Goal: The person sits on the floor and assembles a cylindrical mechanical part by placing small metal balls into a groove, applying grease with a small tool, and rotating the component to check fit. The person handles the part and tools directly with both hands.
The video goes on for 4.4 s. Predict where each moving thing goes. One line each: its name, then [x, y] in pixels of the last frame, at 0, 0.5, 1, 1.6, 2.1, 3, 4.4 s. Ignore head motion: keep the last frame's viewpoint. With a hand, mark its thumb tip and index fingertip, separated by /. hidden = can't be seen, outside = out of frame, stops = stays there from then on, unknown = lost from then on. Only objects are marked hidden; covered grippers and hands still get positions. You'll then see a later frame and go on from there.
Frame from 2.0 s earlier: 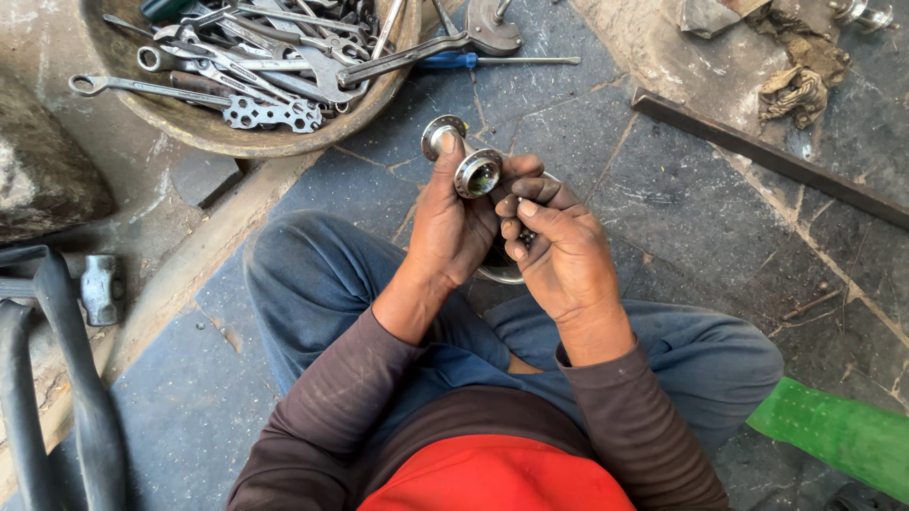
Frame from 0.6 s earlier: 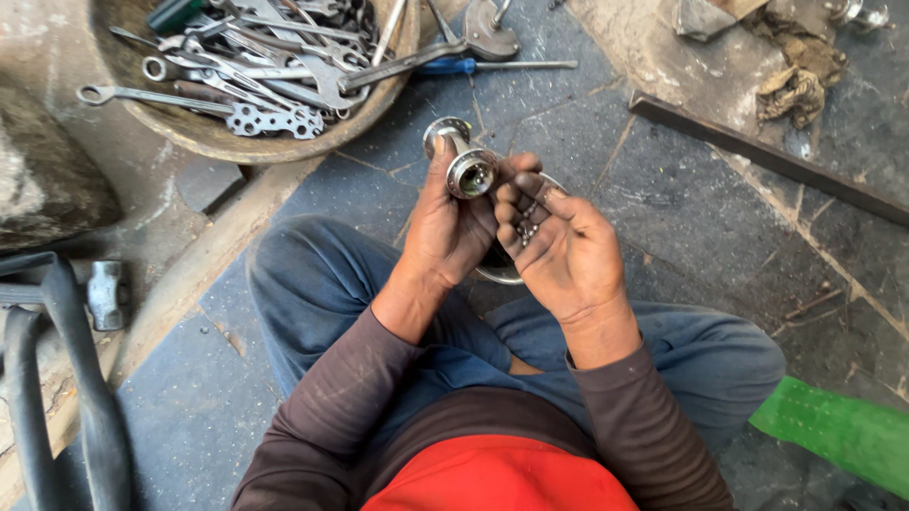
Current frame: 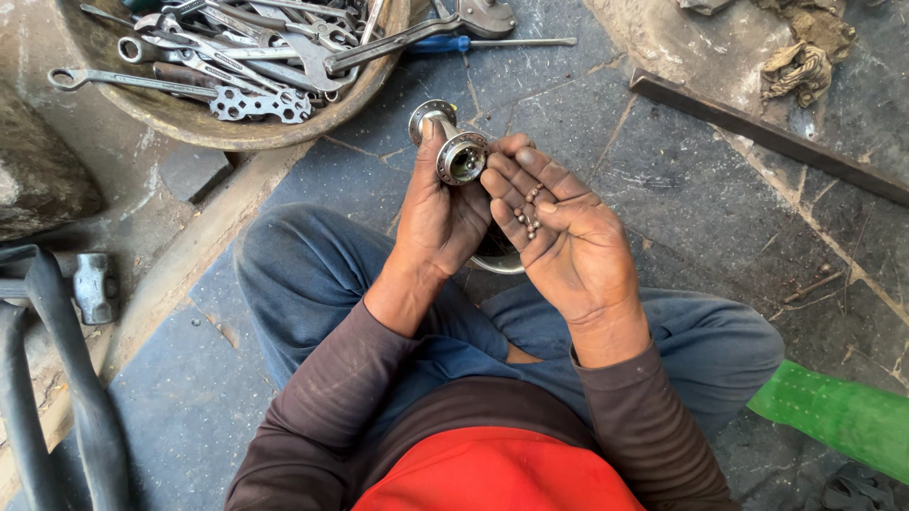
chrome bicycle hub shell: [450, 143] [431, 144] [442, 148] [449, 139] [465, 142] [441, 142] [442, 141]
left hand: [421, 127]/[498, 139] [396, 128]/[474, 134] [413, 135]/[494, 143] [422, 127]/[486, 137] [455, 138]/[500, 153] [427, 134]/[466, 155] [430, 131]/[467, 154]
right hand: [542, 201]/[519, 152] [540, 186]/[521, 186] [536, 187]/[519, 180] [510, 185]/[502, 180] [493, 179]/[491, 181] [564, 154]/[516, 161] [544, 178]/[517, 159]

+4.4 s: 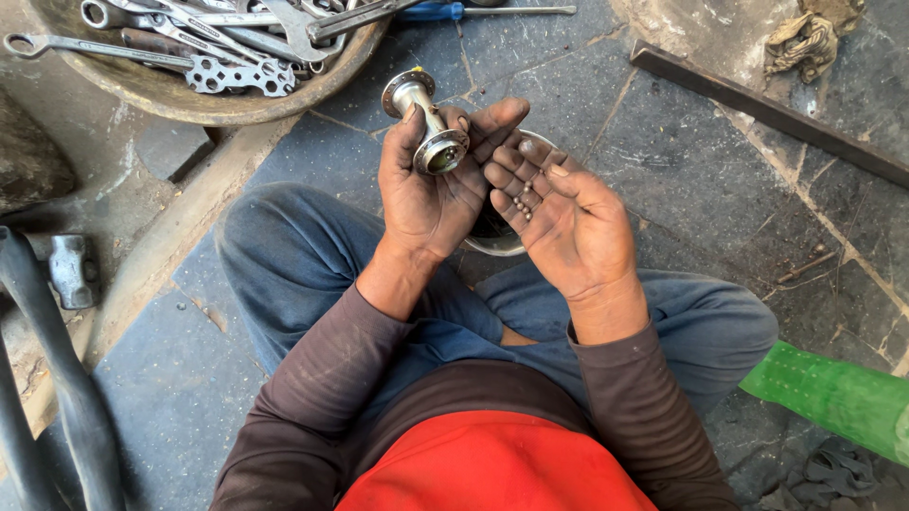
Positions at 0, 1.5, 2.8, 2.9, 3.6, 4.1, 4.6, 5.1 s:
chrome bicycle hub shell: [425, 122] [370, 103] [347, 118] [347, 115] [370, 111] [383, 118] [374, 116] [371, 107]
few small steel ball bearings: hidden hidden hidden hidden [526, 185] [538, 187] [526, 179] [514, 171]
left hand: [409, 107]/[458, 140] [353, 92]/[401, 112] [328, 93]/[366, 113] [328, 91]/[366, 111] [342, 93]/[396, 110] [350, 96]/[407, 116] [350, 92]/[397, 110] [347, 84]/[395, 103]
right hand: [558, 171]/[524, 144] [497, 182]/[489, 168] [467, 195]/[470, 192] [468, 193]/[471, 191] [530, 174]/[508, 165] [557, 183]/[527, 163] [511, 188]/[497, 178] [521, 164]/[514, 160]

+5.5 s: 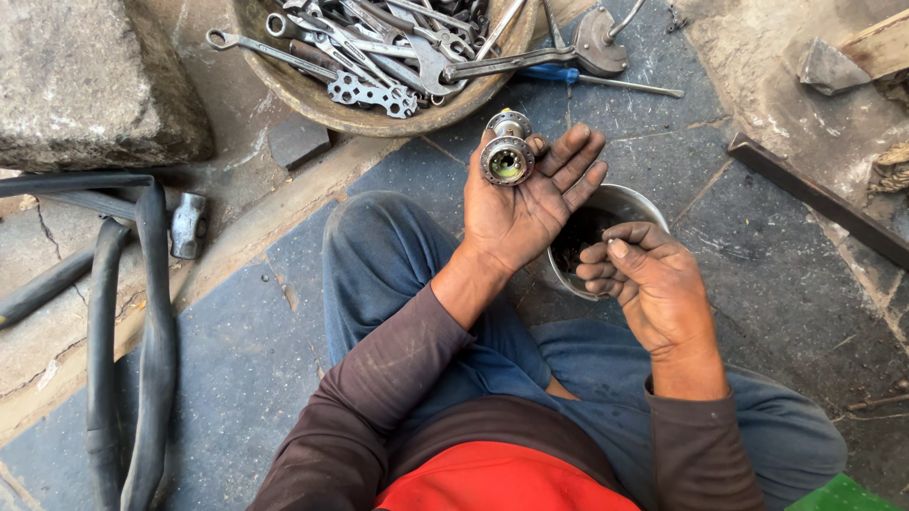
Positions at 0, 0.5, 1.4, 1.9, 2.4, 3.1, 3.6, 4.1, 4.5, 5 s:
chrome bicycle hub shell: [507, 149] [515, 146] [537, 162] [550, 166] [539, 160] [550, 169] stops
few small steel ball bearings: [609, 241] [577, 245] hidden hidden hidden hidden hidden hidden hidden hidden
left hand: [488, 125]/[531, 154] [493, 120]/[540, 155] [513, 151]/[575, 182] [530, 154]/[591, 184] [515, 148]/[573, 180] [524, 150]/[579, 195] [524, 148]/[577, 188] [526, 151]/[581, 193] [521, 151]/[579, 180] [522, 157]/[587, 192]
right hand: [618, 240]/[608, 234] [586, 245]/[575, 242] [568, 207]/[559, 218] [570, 206]/[569, 226] [554, 223]/[542, 224] [554, 221]/[556, 226] [548, 228]/[548, 206] [552, 235]/[558, 204] [565, 236]/[577, 224] [550, 249]/[561, 223]

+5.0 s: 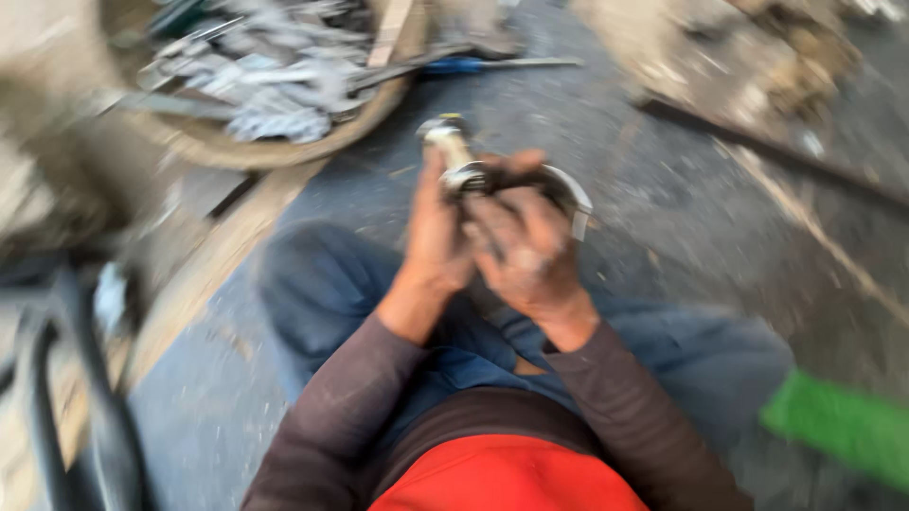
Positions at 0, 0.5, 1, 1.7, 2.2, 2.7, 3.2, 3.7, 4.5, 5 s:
chrome bicycle hub shell: [456, 155] [450, 168] [469, 184] [513, 189] [587, 209] [559, 183] [721, 253] [750, 263] [746, 257] [775, 263]
steel axle rod with cone: [825, 299] [825, 299] [853, 308] [894, 321] [878, 316] [853, 309] [812, 296] [856, 349] [804, 318] [761, 307]
left hand: [427, 145]/[494, 166] [415, 168]/[468, 203] [438, 171]/[483, 201] [484, 181]/[526, 209] [571, 191]/[603, 200] [557, 170]/[604, 174] [684, 220]/[777, 254] [711, 231]/[813, 270] [721, 240]/[807, 267] [754, 253]/[840, 270]
right hand: [472, 227]/[474, 200] [622, 295]/[645, 277] outside outside [901, 300]/[901, 313] outside outside outside outside [841, 394]/outside

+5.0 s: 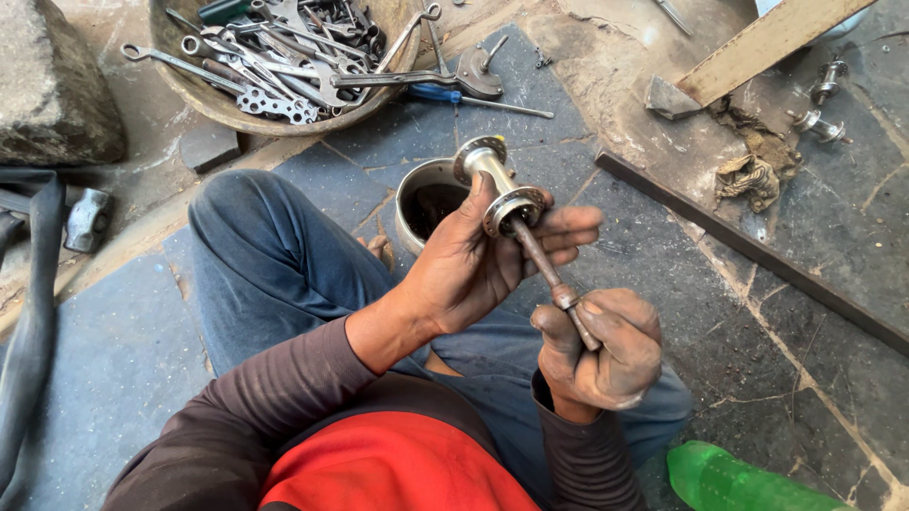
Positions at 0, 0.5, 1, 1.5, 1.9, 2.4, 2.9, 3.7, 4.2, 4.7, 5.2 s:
chrome bicycle hub shell: [497, 185] [523, 193] [559, 215] [560, 219] [562, 221] [551, 199] [571, 251] [438, 76] [396, 77] [385, 98] [390, 105]
steel axle rod with cone: [551, 278] [560, 261] [584, 263] [584, 273] [583, 280] [514, 140] [609, 249] [463, 69] [438, 68] [431, 109] [431, 116]
small steel cone nut: hidden hidden hidden hidden hidden hidden hidden hidden [510, 157] [438, 102] [450, 120]
left hand: [478, 172]/[553, 202] [499, 167]/[570, 204] [541, 187]/[603, 229] [540, 193]/[606, 238] [545, 207]/[599, 246] [573, 225]/[599, 224] [566, 283]/[576, 225] [441, 106]/[444, 59] [394, 97]/[398, 63] [370, 112]/[375, 73] [370, 117]/[377, 83]
right hand: [537, 319]/[598, 314] [565, 302]/[606, 297] [568, 298]/[604, 292] [574, 300]/[614, 303] [566, 291]/[607, 299] [565, 265]/[593, 266] [519, 257]/[535, 240] [605, 266]/[603, 252] [510, 167]/[517, 151] [444, 95]/[457, 79] [442, 133]/[457, 108]

